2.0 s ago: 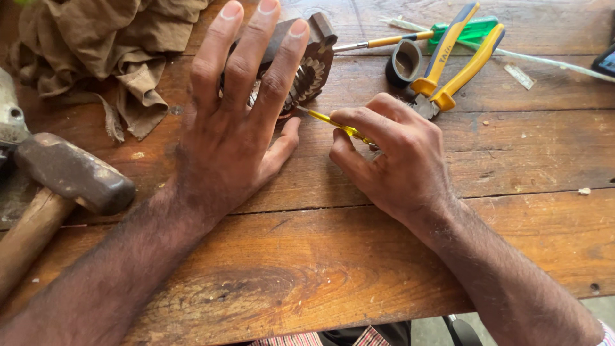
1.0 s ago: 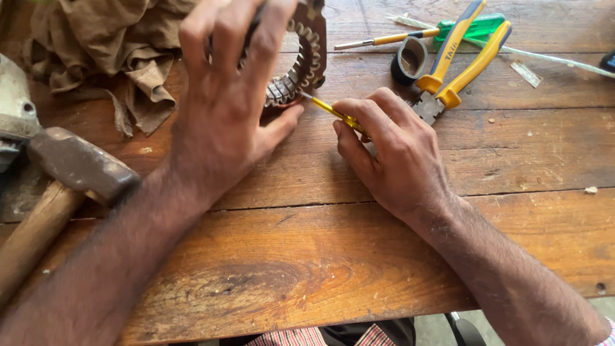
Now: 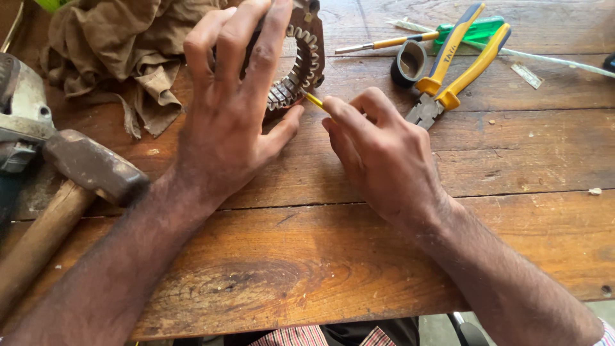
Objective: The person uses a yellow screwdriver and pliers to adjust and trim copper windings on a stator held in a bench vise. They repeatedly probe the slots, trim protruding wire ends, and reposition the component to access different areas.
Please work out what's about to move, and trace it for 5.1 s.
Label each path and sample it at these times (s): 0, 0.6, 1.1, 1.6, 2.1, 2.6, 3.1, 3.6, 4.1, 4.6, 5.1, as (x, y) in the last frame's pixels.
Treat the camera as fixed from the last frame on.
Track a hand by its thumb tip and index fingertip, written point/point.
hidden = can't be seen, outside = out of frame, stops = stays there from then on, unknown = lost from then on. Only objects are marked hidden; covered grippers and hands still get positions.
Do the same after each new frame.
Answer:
brown metal motor stator: (272, 52) (288, 52) (257, 74) (244, 73) (275, 77) (280, 75) stops
small yellow screwdriver: (321, 104) (321, 99) (366, 106) (359, 110) (381, 115) (355, 129) (350, 131) (350, 131) (346, 126) (347, 129) (333, 143)
left hand: (298, 111)/(276, 17) (270, 111)/(297, 28) (272, 93)/(241, 25) (256, 100)/(212, 47) (284, 82)/(237, 50) (299, 86)/(262, 66) (285, 82)/(264, 69) (285, 82)/(263, 72) (285, 82)/(265, 58) (287, 85)/(266, 59) (286, 87)/(267, 59)
right hand: (327, 126)/(324, 101) (335, 121)/(323, 98) (355, 104)/(360, 88) (351, 107)/(355, 93) (370, 103)/(373, 97) (345, 130)/(345, 117) (340, 131)/(340, 117) (340, 132)/(340, 118) (337, 131)/(340, 120) (337, 130)/(341, 120) (323, 149)/(323, 131)

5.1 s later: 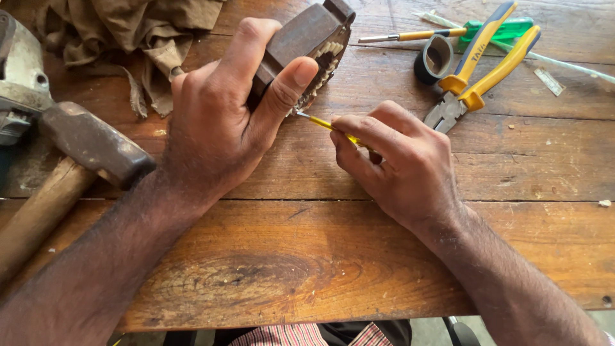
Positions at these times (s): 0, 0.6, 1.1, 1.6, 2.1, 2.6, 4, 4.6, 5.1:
brown metal motor stator: (300, 58) (299, 57) (299, 60) (292, 60) (299, 58) (294, 57) (326, 88) (330, 98) (314, 69)
small yellow screwdriver: (344, 135) (342, 135) (342, 136) (331, 131) (335, 131) (340, 132) hidden (340, 126) (342, 138)
left hand: (308, 71)/(286, 40) (304, 74)/(283, 42) (297, 76)/(281, 29) (292, 69)/(277, 19) (303, 64)/(280, 16) (289, 69)/(277, 22) (325, 130)/(295, 67) (331, 141)/(305, 76) (321, 93)/(290, 48)
right hand: (333, 141)/(335, 122) (335, 142)/(333, 121) (334, 141)/(332, 123) (329, 142)/(329, 121) (322, 139)/(331, 127) (331, 136)/(335, 122) (336, 137)/(331, 116) (333, 126)/(337, 105) (328, 137)/(328, 119)

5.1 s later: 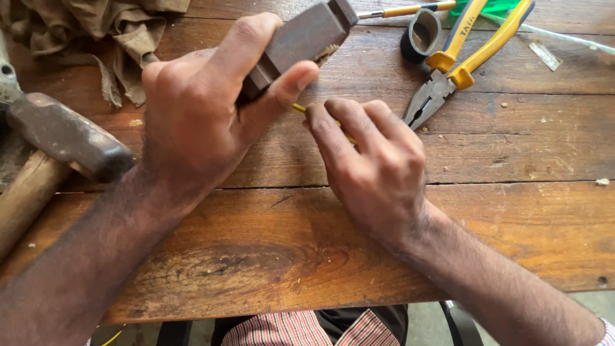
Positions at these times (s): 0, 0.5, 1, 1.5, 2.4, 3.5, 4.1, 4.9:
brown metal motor stator: (296, 50) (280, 43) (283, 42) (280, 40) (272, 36) (261, 42) (258, 40) (265, 39)
small yellow screwdriver: (332, 123) (305, 108) (312, 110) (336, 116) (319, 110) (307, 109) (303, 102) (324, 108)
left hand: (304, 76)/(270, 29) (283, 48)/outside (292, 57)/(260, 29) (289, 57)/(262, 23) (282, 47)/(252, 16) (275, 70)/(247, 22) (268, 60)/(239, 34) (274, 65)/(251, 40)
right hand: (317, 123)/(316, 104) (312, 119)/(315, 104) (323, 123)/(324, 111) (328, 128)/(319, 110) (315, 111)/(319, 105) (308, 126)/(304, 103) (309, 119)/(313, 97) (320, 113)/(323, 95)

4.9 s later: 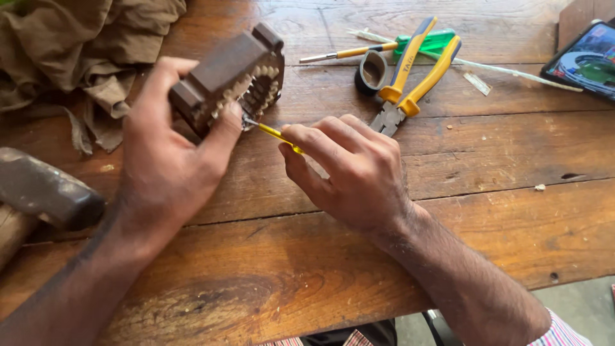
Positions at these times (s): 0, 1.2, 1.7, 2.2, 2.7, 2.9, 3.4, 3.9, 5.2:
brown metal motor stator: (229, 84) (241, 93) (245, 95) (245, 94) (245, 95) (244, 94) (243, 93) (248, 96) (248, 81)
small yellow screwdriver: (288, 141) (293, 141) (291, 145) (292, 148) (292, 150) (290, 150) (289, 149) (338, 104) (319, 143)
left hand: (238, 106)/(215, 85) (267, 143)/(217, 151) (223, 119)/(217, 122) (237, 121)/(227, 139) (234, 115)/(227, 95) (233, 107)/(213, 42) (227, 127)/(256, 78) (286, 150)/(272, 75) (267, 93)/(225, 76)
right hand: (286, 146)/(286, 130) (289, 149)/(290, 132) (288, 153)/(288, 134) (287, 157)/(286, 138) (285, 157)/(287, 140) (284, 160)/(286, 142) (285, 159)/(285, 140) (324, 113)/(351, 86) (307, 145)/(301, 124)

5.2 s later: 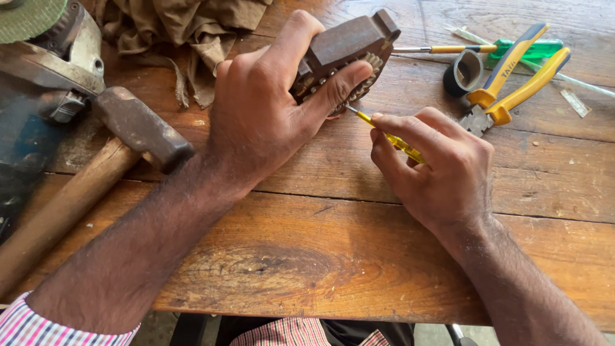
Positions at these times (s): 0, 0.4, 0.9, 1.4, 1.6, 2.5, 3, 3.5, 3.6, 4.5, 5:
brown metal motor stator: (341, 62) (334, 57) (330, 60) (356, 59) (360, 59) (307, 54) (322, 59) (357, 78) (364, 82) (339, 60) (347, 54)
small yellow screwdriver: (389, 136) (390, 135) (364, 111) (365, 116) (384, 136) (366, 110) (381, 124) (399, 149) (395, 148) (360, 111) (384, 126)
left hand: (360, 77)/(319, 54) (348, 65)/(325, 26) (346, 59)/(320, 18) (371, 76)/(337, 43) (380, 78)/(338, 48) (317, 24)/(302, 32) (345, 47)/(313, 35) (376, 101)/(337, 62) (373, 113)/(338, 64) (357, 75)/(323, 48) (366, 77)/(331, 46)
right hand: (376, 137)/(376, 115) (374, 135)/(376, 115) (368, 130)/(367, 113) (378, 121)/(366, 117) (378, 109)/(364, 108) (358, 121)/(355, 91) (365, 120)/(363, 103) (368, 128)/(367, 110) (367, 130)/(367, 114) (365, 133)/(363, 109) (369, 120)/(369, 102)

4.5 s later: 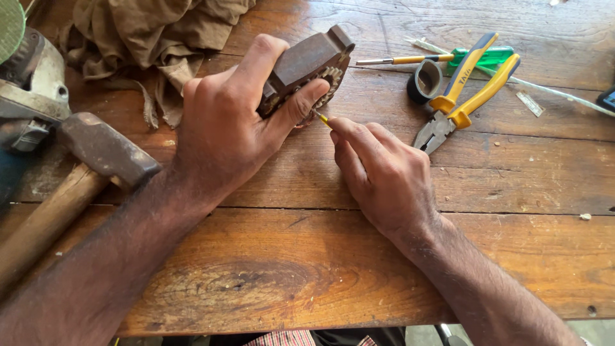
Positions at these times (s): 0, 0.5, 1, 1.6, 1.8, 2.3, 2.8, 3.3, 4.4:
brown metal motor stator: (306, 75) (312, 69) (319, 75) (324, 81) (325, 80) (318, 80) (314, 75) (302, 78) (302, 66)
small yellow screwdriver: (329, 122) (352, 136) (360, 126) (375, 134) (376, 145) stops
yellow and blue handled pliers: (466, 89) (466, 89) (466, 89) (466, 89) (466, 89) (467, 86) (467, 70) (546, 49) (525, 56)
left hand: (324, 89)/(289, 64) (331, 90)/(297, 61) (334, 88)/(307, 66) (343, 98)/(305, 70) (343, 97)/(309, 72) (334, 90)/(301, 63) (311, 115)/(337, 78) (302, 112)/(301, 110) (299, 106)/(305, 76)
right hand: (338, 142)/(334, 119) (341, 130)/(339, 112) (342, 114)/(347, 97) (368, 109)/(375, 106) (408, 98)/(395, 85) (497, 121)/(447, 69) (479, 72)/(477, 38) (505, 59)/(610, 2) (477, 54)/(560, 10)

